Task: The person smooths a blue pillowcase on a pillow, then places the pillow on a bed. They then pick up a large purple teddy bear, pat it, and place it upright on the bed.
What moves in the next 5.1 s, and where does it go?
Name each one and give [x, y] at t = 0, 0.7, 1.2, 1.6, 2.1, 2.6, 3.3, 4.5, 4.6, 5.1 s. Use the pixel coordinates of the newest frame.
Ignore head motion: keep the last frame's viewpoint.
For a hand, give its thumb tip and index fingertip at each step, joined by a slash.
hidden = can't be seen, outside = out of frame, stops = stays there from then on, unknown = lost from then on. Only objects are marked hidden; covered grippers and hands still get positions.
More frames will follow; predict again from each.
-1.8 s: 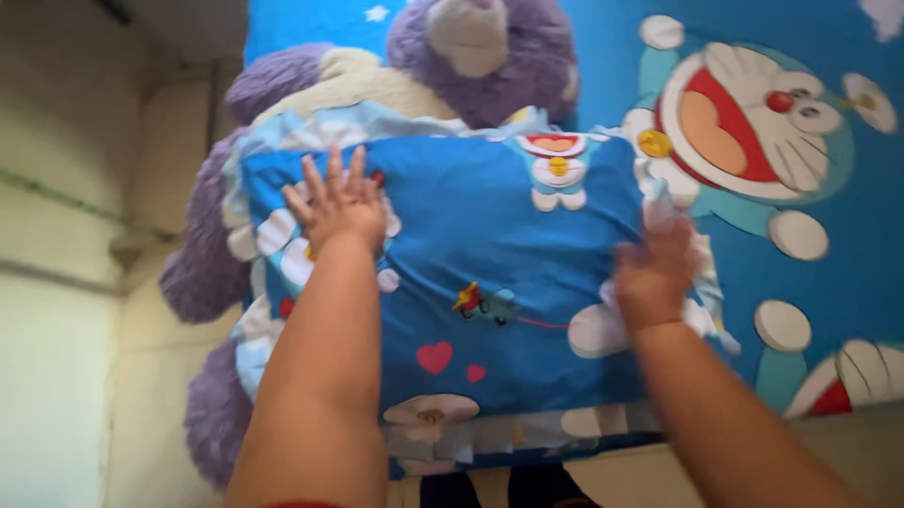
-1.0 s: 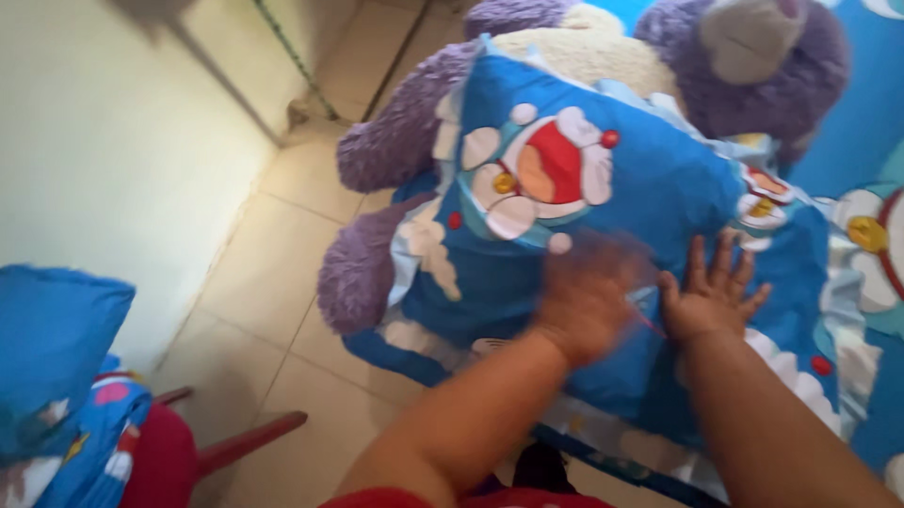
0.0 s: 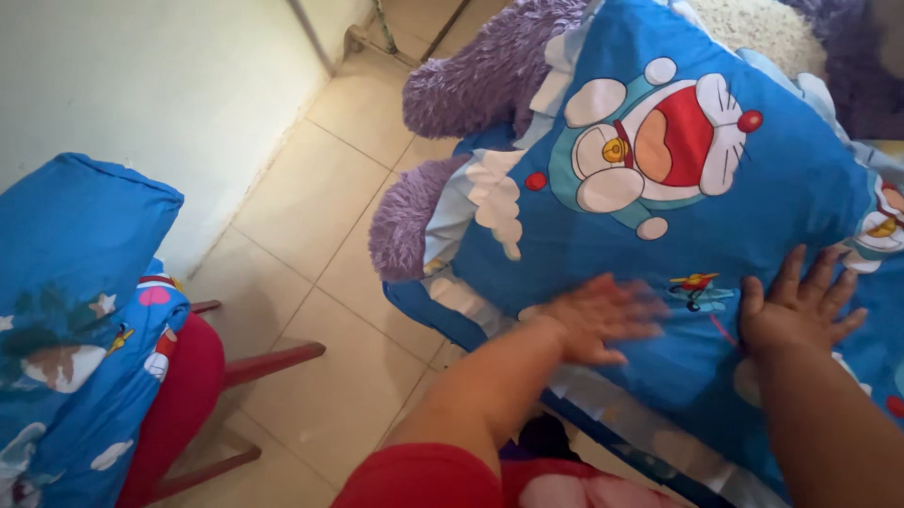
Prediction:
blue ruffled Doraemon pillow: [678, 240] [721, 262] [741, 265] [720, 264] [726, 273] [735, 284] [715, 263] [707, 296] [701, 309] [687, 308]
left hand: [623, 356]/[662, 322] [660, 293]/[716, 278] [710, 112]/[723, 50] [651, 46]/[618, 48] [730, 182]/[748, 117] [705, 176]/[720, 114] [693, 167]/[709, 106] [740, 195]/[758, 140] [737, 258]/[768, 212] [524, 372]/[552, 369]
right hand: [746, 280]/[800, 246] [749, 285]/[799, 254] [733, 293]/[779, 267] [727, 292]/[773, 266] [753, 296]/[806, 270] [800, 211]/[841, 175] [739, 310]/[779, 279] [862, 447]/outside [815, 383]/[886, 379] [554, 421]/[550, 386]

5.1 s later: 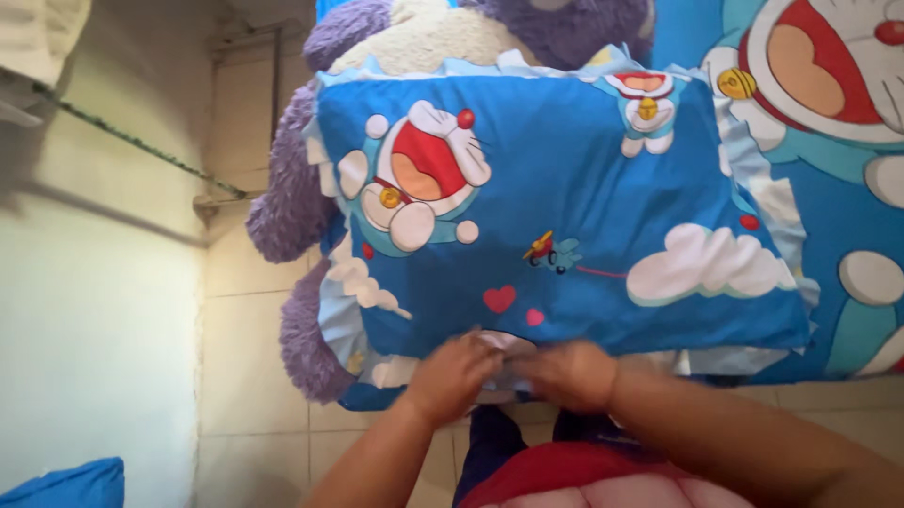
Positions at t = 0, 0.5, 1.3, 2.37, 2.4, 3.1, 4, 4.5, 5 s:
blue ruffled Doraemon pillow: [551, 226] [535, 218] [534, 226] [520, 232] [519, 234] [550, 204] [535, 186] [536, 220] [524, 204]
left hand: [484, 381]/[500, 360] [458, 238]/[450, 200] [358, 156]/[340, 149] [343, 148]/[305, 161] [349, 148]/[308, 162] [264, 215]/[274, 131] [400, 335]/[396, 279] [399, 185]/[382, 171] [369, 207]/[313, 194]
right hand: [541, 393]/[517, 369] [533, 326]/[503, 306] [741, 156]/[755, 150] [652, 110]/[688, 106] [639, 113]/[683, 106] [818, 8]/[805, 21] [789, 169]/[748, 174] [685, 97]/[714, 66] [702, 156]/[722, 142]

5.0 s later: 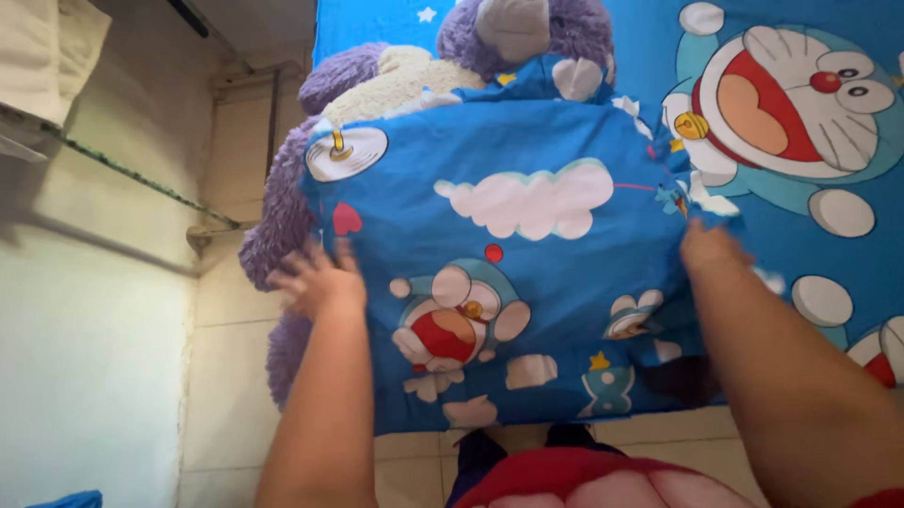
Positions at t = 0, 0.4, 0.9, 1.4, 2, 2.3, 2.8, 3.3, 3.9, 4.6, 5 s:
blue ruffled Doraemon pillow: [508, 247] [513, 251] [500, 240] [505, 259] [501, 246] [508, 248] [503, 247] [502, 232] [511, 246] [571, 304] [545, 291]
left hand: [361, 241]/[310, 225] [480, 225]/[473, 187] [467, 193]/[461, 157] [352, 209]/[332, 191] [357, 287]/[323, 271] [497, 328]/[475, 283] [324, 322]/[281, 318] [416, 291]/[387, 260] [392, 274]/[380, 280] [396, 229]/[353, 217] [378, 336]/[354, 366]
right hand: [682, 212]/[702, 200] [524, 250]/[518, 211] [513, 173]/[513, 136] [692, 189]/[710, 176] [706, 253]/[728, 232] [556, 269]/[568, 231] [737, 282]/[742, 272] [615, 266]/[623, 227] [662, 210]/[701, 199] [787, 326]/[791, 315] [700, 349]/[740, 336]

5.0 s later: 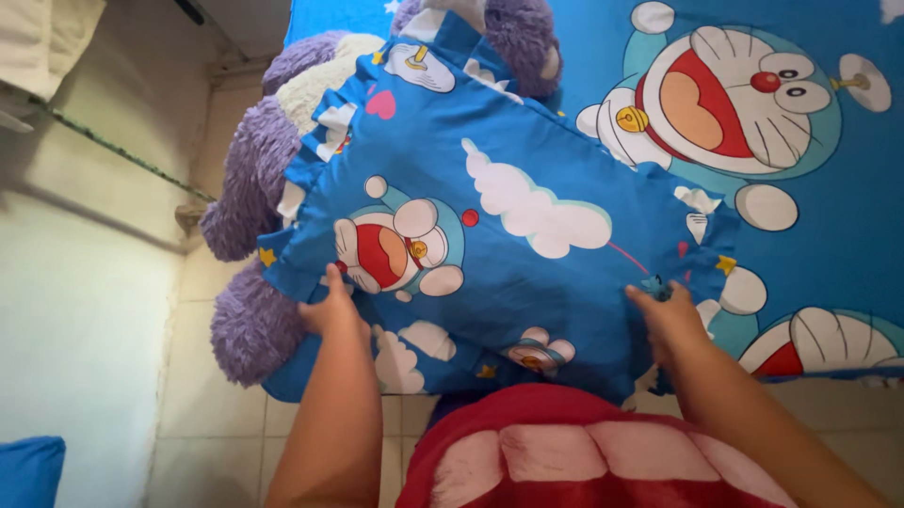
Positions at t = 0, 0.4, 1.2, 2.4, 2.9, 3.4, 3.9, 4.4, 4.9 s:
blue ruffled Doraemon pillow: [494, 233] [500, 222] [738, 227] [780, 224] [783, 230] [789, 210] outside outside outside
left hand: [334, 265]/[311, 297] [378, 240]/[383, 233] [533, 118]/[535, 116] [620, 265]/[583, 230] [639, 235]/[599, 241] [668, 226]/[630, 219] [774, 219]/[741, 205] [825, 267]/[817, 277] outside
right hand: [631, 292]/[671, 286] [638, 280]/[657, 288] [821, 357]/[803, 359] [870, 391]/[854, 390] [858, 346]/[844, 351] [793, 282]/[836, 282] outside outside outside

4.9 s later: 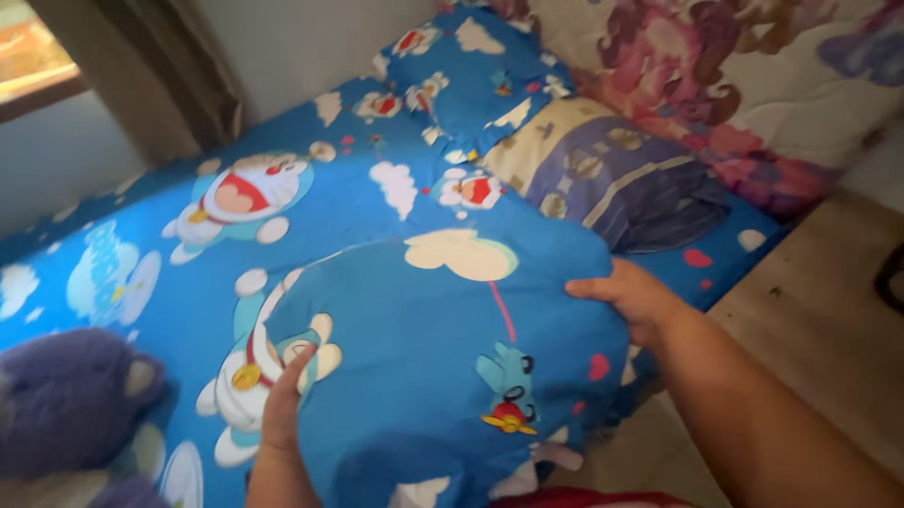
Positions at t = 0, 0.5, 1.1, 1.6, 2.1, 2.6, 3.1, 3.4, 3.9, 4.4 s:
blue ruffled Doraemon pillow: [445, 346] [580, 195] [616, 123] [613, 136] [609, 136] [628, 128] [557, 170] [557, 170] hidden hidden
left hand: [312, 352]/[350, 342] [441, 201]/[455, 187] [551, 167]/[526, 176] [571, 220]/[543, 217] [592, 240]/[560, 217] [463, 328]/[453, 335] [398, 458]/[398, 460] outside outside outside
right hand: [568, 289]/[551, 269] [681, 168]/[663, 148] [704, 125]/[719, 105] [671, 191]/[689, 192] [670, 200]/[678, 183] [596, 248]/[584, 219] [537, 296]/[529, 278] [504, 364]/[498, 348] [390, 459]/[381, 438] [240, 474]/[223, 436]

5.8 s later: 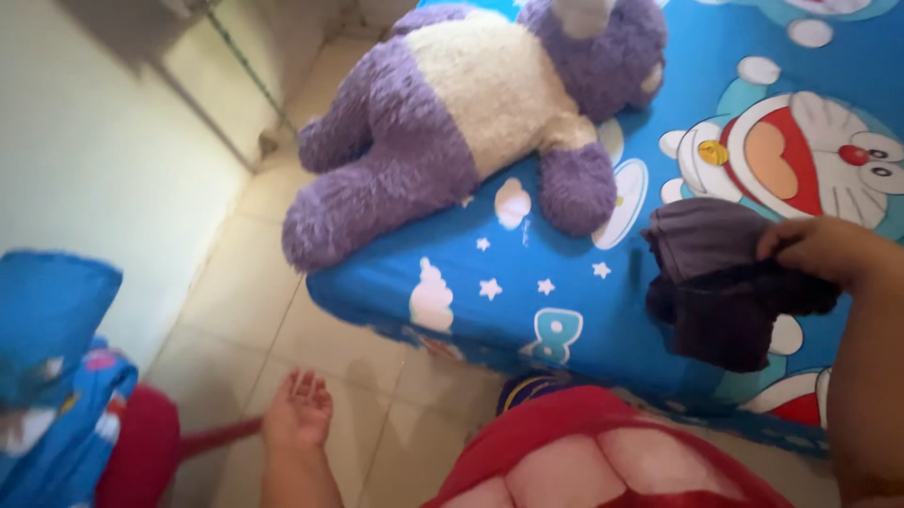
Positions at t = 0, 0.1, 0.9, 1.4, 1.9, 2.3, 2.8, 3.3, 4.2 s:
large purple teddy bear: [473, 99] [473, 99] [493, 101] [495, 144] [473, 111] [458, 122] [464, 88] [466, 131] [461, 134]
dark purple cloth: [727, 282] [707, 281] [679, 212] [679, 212] [679, 212] [679, 212] [679, 212] [679, 212] hidden
left hand: [288, 378]/[297, 372] [305, 362]/[314, 357] [385, 248]/[338, 215] [347, 220]/[349, 180] [401, 95]/[397, 83] [312, 98]/[318, 104] [392, 34]/[399, 41] [529, 173]/[547, 154] [477, 142]/[498, 126]
right hand: [775, 261]/[758, 252] [754, 262]/[747, 247] [589, 193]/[603, 194] [673, 271]/[682, 268] [402, 168]/[415, 143] [522, 77]/[543, 68] [422, 118]/[416, 118] [503, 168]/[523, 138] [497, 168]/[520, 138]

